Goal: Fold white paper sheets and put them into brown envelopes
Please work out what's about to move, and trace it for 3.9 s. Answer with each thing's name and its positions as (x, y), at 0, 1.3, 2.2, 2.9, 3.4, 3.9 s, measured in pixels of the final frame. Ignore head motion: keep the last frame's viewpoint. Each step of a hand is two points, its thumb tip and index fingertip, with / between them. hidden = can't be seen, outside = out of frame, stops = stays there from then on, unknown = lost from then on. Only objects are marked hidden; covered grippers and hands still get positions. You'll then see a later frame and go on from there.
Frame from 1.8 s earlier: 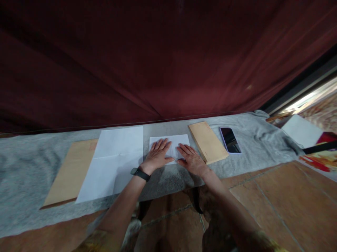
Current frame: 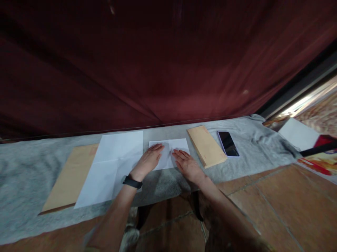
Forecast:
folded white paper sheet: (169, 154) (170, 154) (168, 154) (172, 147) (170, 143) (172, 155)
left hand: (159, 154)/(165, 147) (170, 153)/(171, 144) (166, 164)/(165, 153) (160, 153)/(160, 143) (164, 152)/(165, 140) (166, 165)/(166, 168)
right hand: (177, 163)/(172, 155) (176, 176)/(170, 171) (182, 149)/(184, 142) (185, 143)/(186, 145) (184, 148)/(177, 148) (186, 152)/(183, 144)

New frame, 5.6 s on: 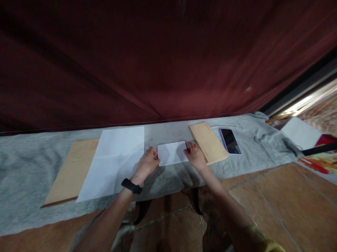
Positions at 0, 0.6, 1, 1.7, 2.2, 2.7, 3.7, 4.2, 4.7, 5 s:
left hand: (158, 161)/(159, 155) (160, 159)/(164, 156) (169, 165)/(171, 151) (175, 170)/(168, 154) (166, 164)/(162, 152) (178, 174)/(177, 162) (174, 177)/(175, 163) (167, 179)/(168, 163) (163, 171)/(161, 158) (158, 166)/(162, 155)
right hand: (186, 151)/(186, 144) (180, 154)/(176, 148) (171, 164)/(168, 153) (175, 171)/(175, 155) (180, 165)/(179, 153) (178, 166)/(172, 158) (177, 159)/(176, 149) (184, 157)/(180, 149) (183, 150)/(180, 142) (181, 148)/(179, 143)

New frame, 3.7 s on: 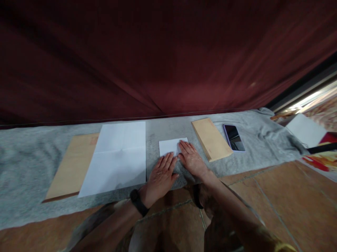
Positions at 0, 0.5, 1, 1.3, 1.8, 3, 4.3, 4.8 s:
left hand: (177, 174)/(177, 160) (170, 175)/(170, 160) (165, 167)/(163, 154) (160, 162)/(164, 151) (164, 153)/(166, 144) (179, 174)/(174, 156) (172, 161)/(172, 149) (173, 154)/(171, 143)
right hand: (180, 156)/(178, 145) (186, 153)/(182, 145) (185, 146)/(182, 138) (183, 144)/(181, 139) (186, 145)/(187, 147) (175, 169)/(174, 153) (176, 167)/(173, 156) (178, 164)/(175, 155)

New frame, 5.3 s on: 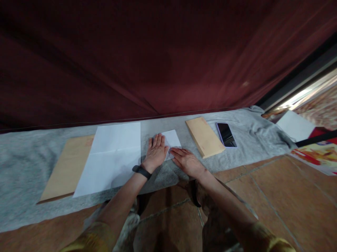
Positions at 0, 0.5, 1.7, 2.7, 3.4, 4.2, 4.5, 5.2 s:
left hand: (167, 147)/(164, 137) (169, 153)/(167, 143) (174, 172)/(172, 156) (173, 169)/(170, 154) (171, 157)/(168, 143) (164, 144)/(166, 145) (162, 146)/(161, 141) (160, 146)/(159, 137)
right hand: (174, 160)/(170, 153) (175, 149)/(171, 146) (171, 144)/(173, 134) (180, 143)/(182, 144) (176, 141)/(178, 146) (183, 139)/(182, 139) (183, 144)/(183, 146) (184, 144)/(184, 144)

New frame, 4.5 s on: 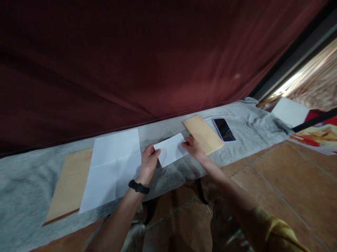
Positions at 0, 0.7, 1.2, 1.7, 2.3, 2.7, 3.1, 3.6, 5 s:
left hand: (161, 150)/(160, 145) (160, 150)/(157, 141) (159, 149)/(157, 139) (159, 150)/(159, 141) (176, 160)/(174, 149) (182, 169)/(176, 153) (174, 168)/(171, 154) (167, 161)/(162, 150) (161, 159)/(162, 149)
right hand: (183, 144)/(182, 147) (184, 145)/(184, 145) (184, 145)/(184, 145) (183, 145)/(184, 144) (183, 145)/(184, 141) (175, 148)/(172, 144) (171, 158)/(167, 151) (175, 155)/(173, 147) (183, 156)/(174, 146)

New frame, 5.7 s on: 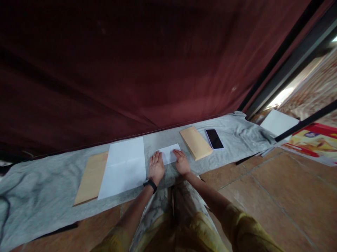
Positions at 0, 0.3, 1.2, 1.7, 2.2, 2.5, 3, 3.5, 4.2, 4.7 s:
left hand: (160, 162)/(162, 154) (159, 164)/(162, 153) (162, 161)/(163, 155) (169, 170)/(169, 162) (169, 171)/(169, 162) (168, 164)/(167, 155) (169, 158)/(164, 151) (169, 159)/(164, 151) (173, 170)/(170, 158) (175, 171)/(171, 160)
right hand: (179, 160)/(172, 152) (180, 160)/(174, 151) (176, 160)/(171, 154) (172, 168)/(170, 161) (181, 166)/(180, 158) (176, 160)/(174, 153) (172, 157)/(171, 150) stops

